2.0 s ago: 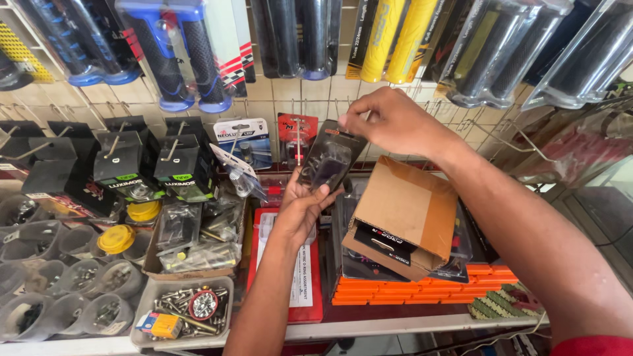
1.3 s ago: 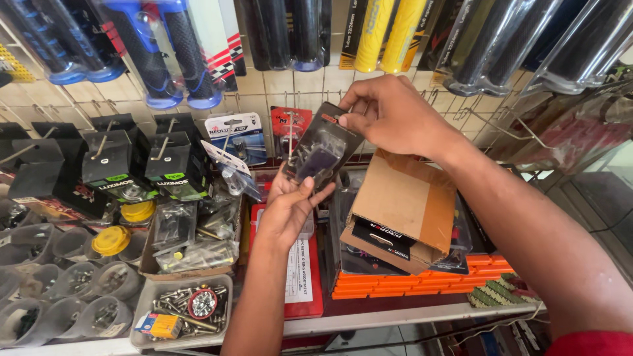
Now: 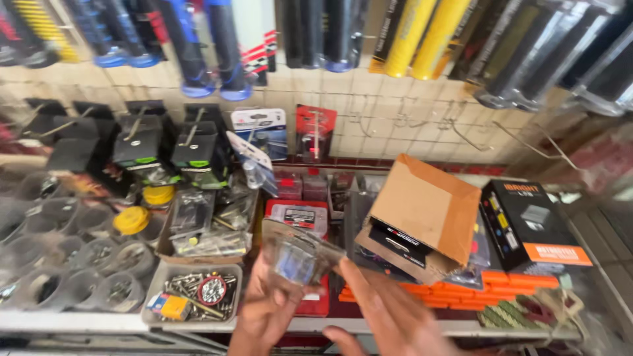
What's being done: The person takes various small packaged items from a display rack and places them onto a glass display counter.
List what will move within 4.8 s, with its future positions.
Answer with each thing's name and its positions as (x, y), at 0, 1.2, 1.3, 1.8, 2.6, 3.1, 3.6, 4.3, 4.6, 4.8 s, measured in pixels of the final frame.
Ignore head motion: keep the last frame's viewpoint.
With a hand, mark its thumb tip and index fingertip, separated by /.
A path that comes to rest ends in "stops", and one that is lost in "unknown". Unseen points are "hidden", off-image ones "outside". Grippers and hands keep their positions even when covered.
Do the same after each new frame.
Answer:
black blister pack with blue part: (297, 258) outside outside outside hidden hidden hidden hidden hidden hidden
left hand: (284, 298)/(288, 236) outside outside outside unknown
right hand: (331, 327)/(353, 261) outside outside outside unknown

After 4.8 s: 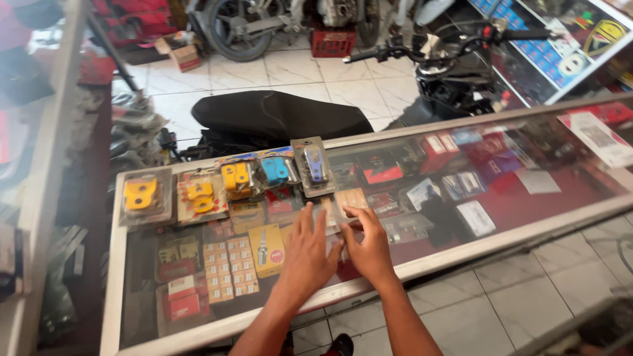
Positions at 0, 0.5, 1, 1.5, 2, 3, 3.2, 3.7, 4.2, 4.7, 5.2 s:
left hand: (338, 242)/(320, 208) (428, 302)/(436, 263) outside outside unknown
right hand: (344, 226)/(346, 207) (445, 287)/(457, 269) outside outside unknown

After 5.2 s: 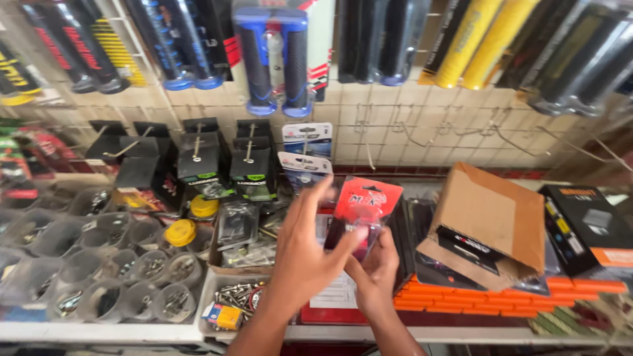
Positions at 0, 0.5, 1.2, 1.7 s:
red blister pack with red part: (361, 217) (349, 257) outside outside
left hand: (359, 229)/(330, 182) (358, 286)/(345, 271) outside outside
right hand: (343, 258)/(361, 224) (357, 293)/(352, 258) outside outside

